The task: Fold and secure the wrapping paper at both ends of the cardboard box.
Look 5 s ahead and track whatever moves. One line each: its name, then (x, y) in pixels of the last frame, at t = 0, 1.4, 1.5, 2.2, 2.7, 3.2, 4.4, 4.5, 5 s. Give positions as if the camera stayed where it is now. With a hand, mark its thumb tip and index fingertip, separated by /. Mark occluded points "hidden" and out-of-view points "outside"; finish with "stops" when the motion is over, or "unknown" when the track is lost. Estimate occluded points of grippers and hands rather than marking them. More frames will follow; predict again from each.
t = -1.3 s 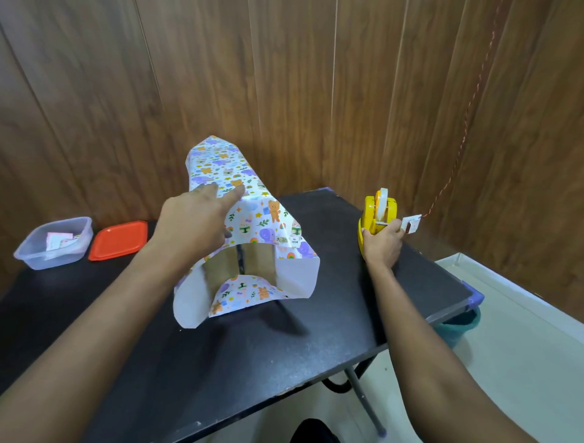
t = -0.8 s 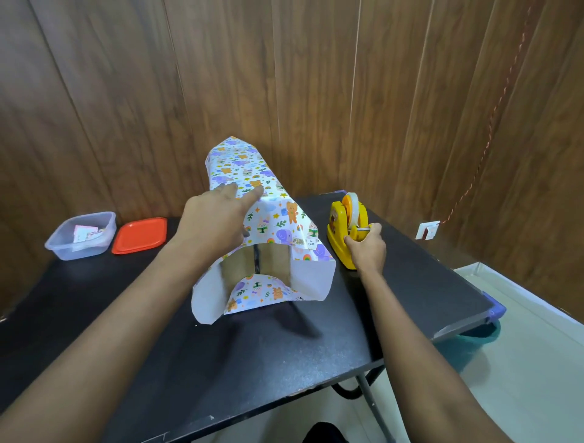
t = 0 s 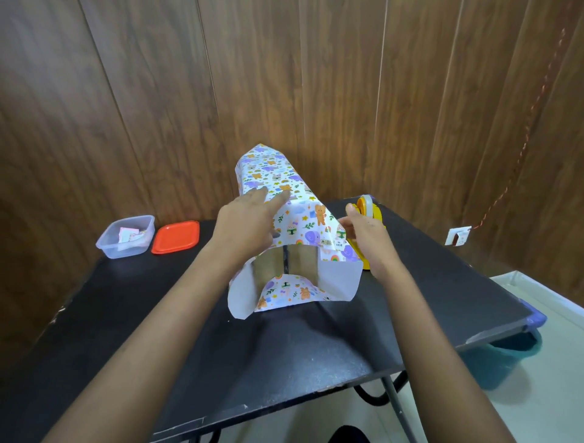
cardboard box in patterned wrapping paper: (287, 227) (273, 250) (272, 247) stops
left hand: (280, 224)/(288, 180) (239, 257)/(253, 274) (239, 261)/(245, 269) (233, 267)/(234, 270) (248, 275)/(240, 278) (252, 275)/(249, 278) (241, 279)/(245, 290) (240, 279)/(242, 296) (238, 280)/(241, 286)
right hand: (349, 208)/(334, 229) (331, 229)/(327, 261) (323, 232)/(324, 257) (320, 245)/(321, 253) (310, 263)/(308, 265) (306, 268)/(307, 270) (307, 268)/(304, 268) (307, 267)/(305, 267) (303, 270)/(305, 275)

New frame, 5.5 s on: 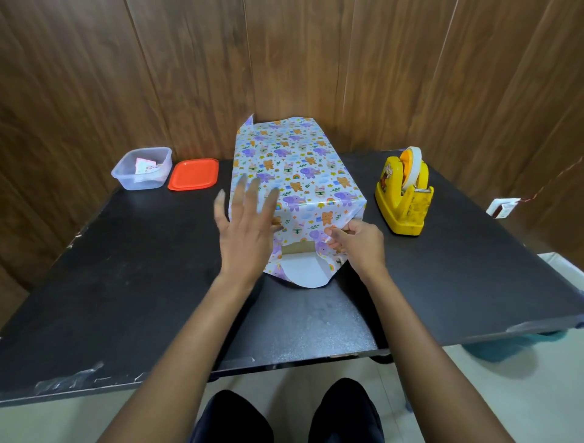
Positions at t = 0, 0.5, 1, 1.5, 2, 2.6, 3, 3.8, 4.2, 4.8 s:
left hand: (273, 224)/(270, 191) (273, 217)/(299, 193) stops
right hand: (328, 229)/(330, 235) (327, 227)/(336, 243) (387, 192)/(385, 208) (423, 182)/(436, 187) (419, 184)/(425, 184) (418, 199)/(415, 201) (413, 205)/(411, 200) (344, 235)/(349, 242) (333, 240)/(337, 248) (331, 229)/(339, 238)

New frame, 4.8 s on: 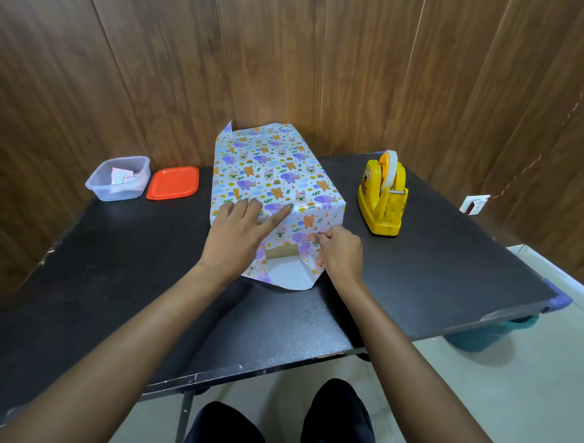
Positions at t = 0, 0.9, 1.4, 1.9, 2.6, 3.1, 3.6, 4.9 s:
left hand: (249, 226)/(283, 200) (249, 229)/(283, 198) (247, 229)/(284, 198) (253, 228)/(283, 199) (251, 240)/(264, 203) (251, 231)/(279, 197) (247, 226)/(277, 195) (250, 227)/(277, 190)
right hand: (313, 232)/(321, 240) (391, 181)/(399, 185) (394, 198)/(391, 204) (375, 203)/(371, 208) (247, 251)/(242, 253) (243, 250)/(235, 252) (241, 241)/(233, 242) (233, 256)/(229, 252)

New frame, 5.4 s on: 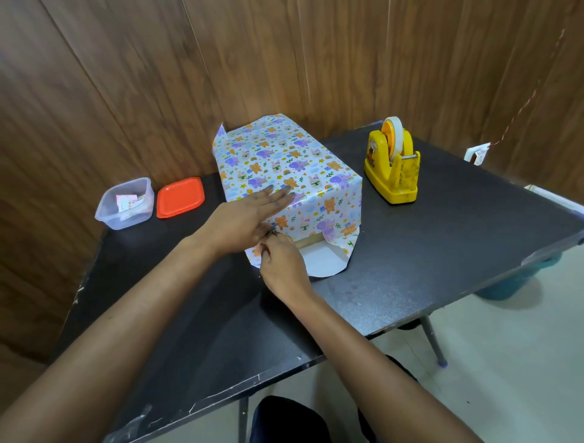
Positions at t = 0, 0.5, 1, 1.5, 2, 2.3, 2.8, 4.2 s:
cardboard box in patterned wrapping paper: (288, 187) (290, 188) (299, 163) (294, 170) (294, 187) (295, 188) (289, 184) (293, 180)
left hand: (273, 219)/(294, 181) (255, 184)/(235, 178) (249, 211)/(255, 208) (277, 206)/(286, 193) (222, 210)/(228, 238) (253, 222)/(260, 226) (245, 216)/(251, 226) (291, 226)/(268, 199)
right hand: (268, 246)/(263, 245) (373, 182)/(367, 200) (373, 134)/(349, 144) (320, 147)/(303, 155) (326, 182)/(325, 191) (352, 182)/(354, 211) (345, 177)/(339, 186) (326, 226)/(329, 233)

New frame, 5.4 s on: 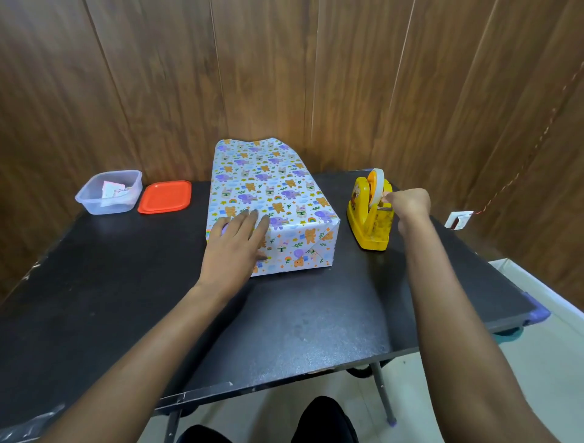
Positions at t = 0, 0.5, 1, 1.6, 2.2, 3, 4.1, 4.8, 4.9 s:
left hand: (256, 261)/(258, 220) (258, 259)/(259, 220) (257, 260)/(266, 218) (255, 260)/(272, 216) (256, 260)/(272, 218) (255, 260)/(270, 218) (254, 260)/(272, 217) (250, 257)/(264, 217) (242, 256)/(256, 219)
right hand: (382, 196)/(395, 198) (379, 215)/(376, 216) (381, 221)/(376, 216) (337, 239)/(338, 243) (309, 249)/(305, 255) (310, 248)/(332, 257) (382, 217)/(376, 220) (334, 232)/(331, 236) (301, 253)/(297, 259)

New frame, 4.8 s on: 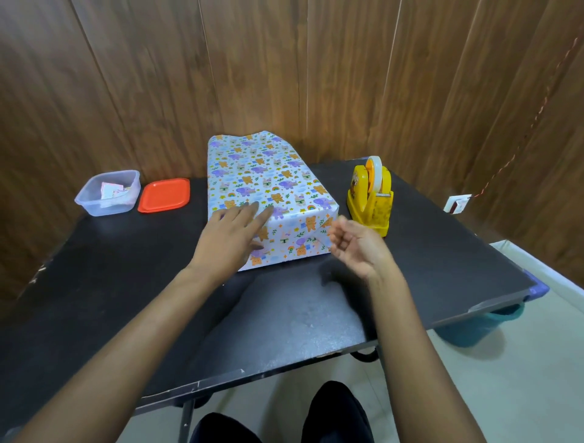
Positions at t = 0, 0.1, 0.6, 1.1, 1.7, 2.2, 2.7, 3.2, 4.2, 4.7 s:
cardboard box in patterned wrapping paper: (266, 199) (267, 200) (268, 198) (268, 199) (268, 198) (268, 199) (268, 202) (257, 132) (269, 241) (263, 215)
left hand: (254, 249)/(265, 208) (246, 249)/(258, 211) (241, 243)/(258, 211) (240, 244)/(258, 211) (239, 243)/(259, 211) (243, 244)/(258, 210) (228, 184)/(223, 195) (228, 172)/(204, 144) (206, 190)/(191, 199) (215, 226)/(235, 224)
right hand: (336, 220)/(333, 224) (304, 242)/(300, 248) (251, 254)/(245, 259) (254, 253)/(243, 258) (252, 244)/(263, 263) (256, 260)/(267, 266) (302, 164)/(312, 183) (318, 131)/(305, 133) (313, 169)/(305, 166) (308, 92)/(286, 120)

